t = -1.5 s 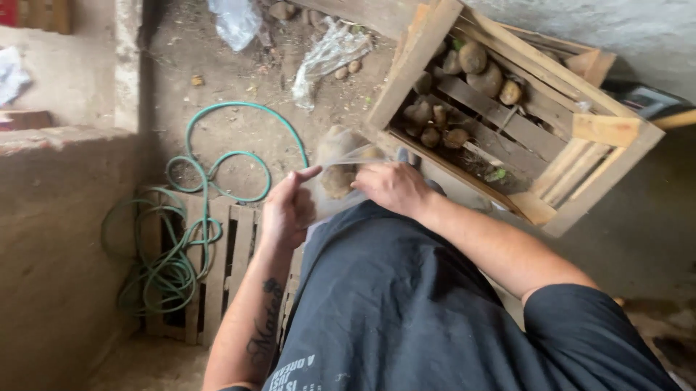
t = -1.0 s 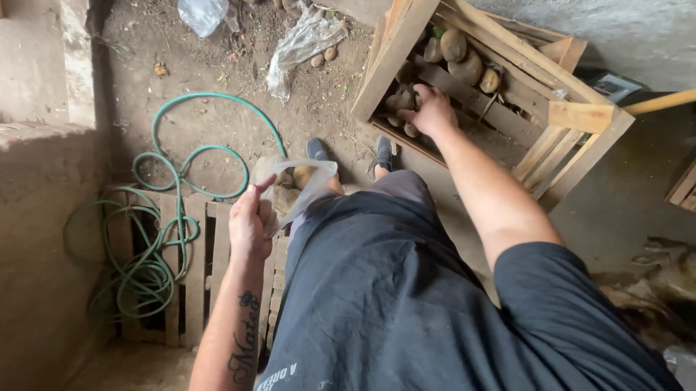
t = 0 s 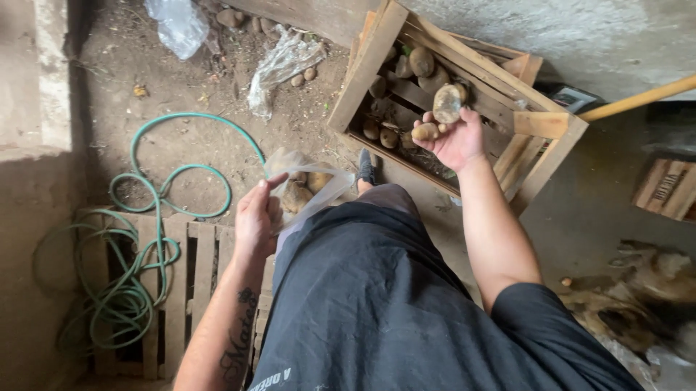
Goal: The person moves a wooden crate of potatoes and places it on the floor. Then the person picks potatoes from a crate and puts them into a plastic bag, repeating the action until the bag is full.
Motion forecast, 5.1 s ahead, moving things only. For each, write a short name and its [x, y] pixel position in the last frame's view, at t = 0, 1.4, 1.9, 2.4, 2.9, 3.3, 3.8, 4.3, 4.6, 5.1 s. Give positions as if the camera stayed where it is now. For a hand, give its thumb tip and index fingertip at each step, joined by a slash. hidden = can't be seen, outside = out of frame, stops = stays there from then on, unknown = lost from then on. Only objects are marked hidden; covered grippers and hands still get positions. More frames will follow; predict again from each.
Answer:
clear plastic bag of potatoes: [304, 190] [299, 197] [293, 189] [274, 190] [254, 203] [266, 206] [310, 198] [313, 203] [308, 202] [288, 194]
large potato with a pale cut face: [447, 103] [466, 128] stops
small oblong potato: [425, 131] hidden hidden [390, 99] [390, 99] [390, 99] [390, 99] [391, 96] [391, 94] [361, 158]
small brown potato: [409, 139] hidden hidden hidden [408, 140] [413, 139] [423, 126] [412, 141] [403, 152] [385, 176]
small round potato: [388, 138] [388, 138] [388, 138] [388, 138] [388, 138] [388, 138] [388, 138] [383, 127] [379, 121] hidden
left hand: [265, 181]/[283, 172] [249, 206]/[267, 193] [254, 193]/[271, 180] [244, 184]/[263, 176] [224, 196]/[244, 188] [228, 206]/[246, 196] [262, 207]/[279, 196] [264, 211]/[281, 200] [261, 210]/[278, 198] [261, 193]/[278, 180]
right hand: [462, 109]/[434, 114] [373, 137]/[371, 124] [392, 143]/[386, 117] [396, 132]/[396, 109] [414, 140]/[426, 125] [428, 152]/[429, 134] [424, 139]/[425, 120] [384, 121]/[380, 103] [377, 133]/[386, 110] [362, 156]/[350, 146]

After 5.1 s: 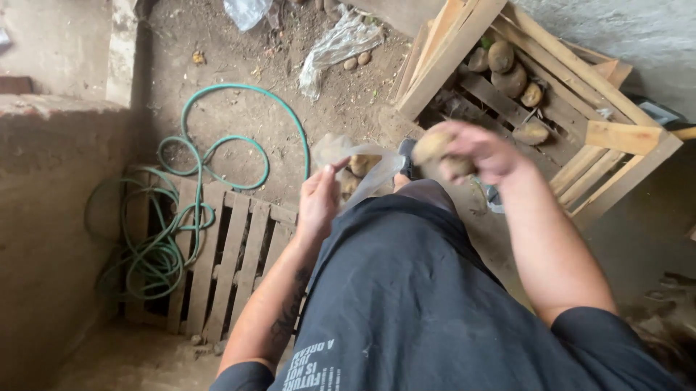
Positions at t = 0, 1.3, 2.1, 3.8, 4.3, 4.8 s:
clear plastic bag of potatoes: [355, 172] [284, 159] [325, 140] [309, 148] [296, 145] [288, 157]
round brown potato: [454, 73] [454, 73] [454, 73] hidden [342, 164] hidden
left hand: [330, 167]/[346, 157] [256, 135]/[261, 137] [251, 135]/[255, 139] [269, 137]/[284, 150] [284, 135]/[299, 140] [252, 121]/[265, 128]
right hand: [438, 143]/[423, 131] [319, 190]/[325, 190] [337, 188]/[356, 188] [468, 84]/[463, 70] [341, 175]/[342, 147] [326, 188]/[328, 194]

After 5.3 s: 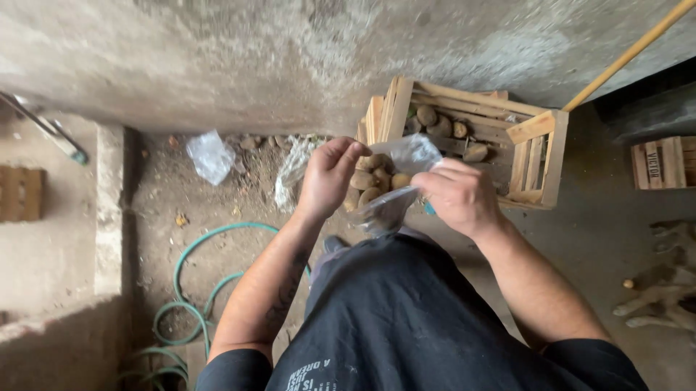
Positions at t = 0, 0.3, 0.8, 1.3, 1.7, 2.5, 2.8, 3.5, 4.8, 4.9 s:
clear plastic bag of potatoes: [383, 181] [421, 129] [436, 114] [419, 119] [437, 119] [413, 120] [416, 114] [411, 118] stops
left hand: [357, 142]/[368, 150] [395, 95]/[404, 105] [433, 126]/[404, 66] [392, 107]/[399, 130] [437, 112]/[430, 135] [372, 56]/[378, 82] [391, 50]/[388, 83] [396, 91]/[396, 89] [427, 84]/[409, 96] [424, 84]/[413, 93]
right hand: [418, 179]/[412, 186] [454, 145]/[448, 150] [474, 126]/[473, 126] [441, 153]/[465, 124] [438, 145]/[443, 170] [428, 86]/[429, 115] [409, 93]/[414, 91] [412, 91]/[418, 71] [420, 93]/[429, 104] [418, 99]/[423, 114]

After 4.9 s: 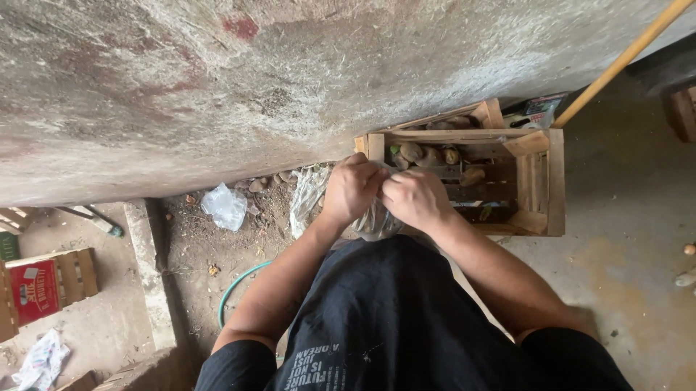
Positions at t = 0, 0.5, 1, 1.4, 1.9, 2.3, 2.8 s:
clear plastic bag of potatoes: [376, 206] [373, 208] [387, 209] [389, 211] [379, 214] [378, 215] [395, 209]
left hand: [385, 174]/[378, 181] [367, 183]/[366, 181] [370, 196]/[372, 187] [376, 203]/[377, 207] [364, 202]/[367, 200] [365, 190]/[371, 182] [374, 194]/[371, 201]
right hand: [384, 187]/[392, 201] [381, 202]/[376, 207] [384, 188]/[383, 179] [380, 197]/[378, 198] [381, 211]/[380, 212] [375, 196]/[377, 193] [393, 217]/[394, 221]

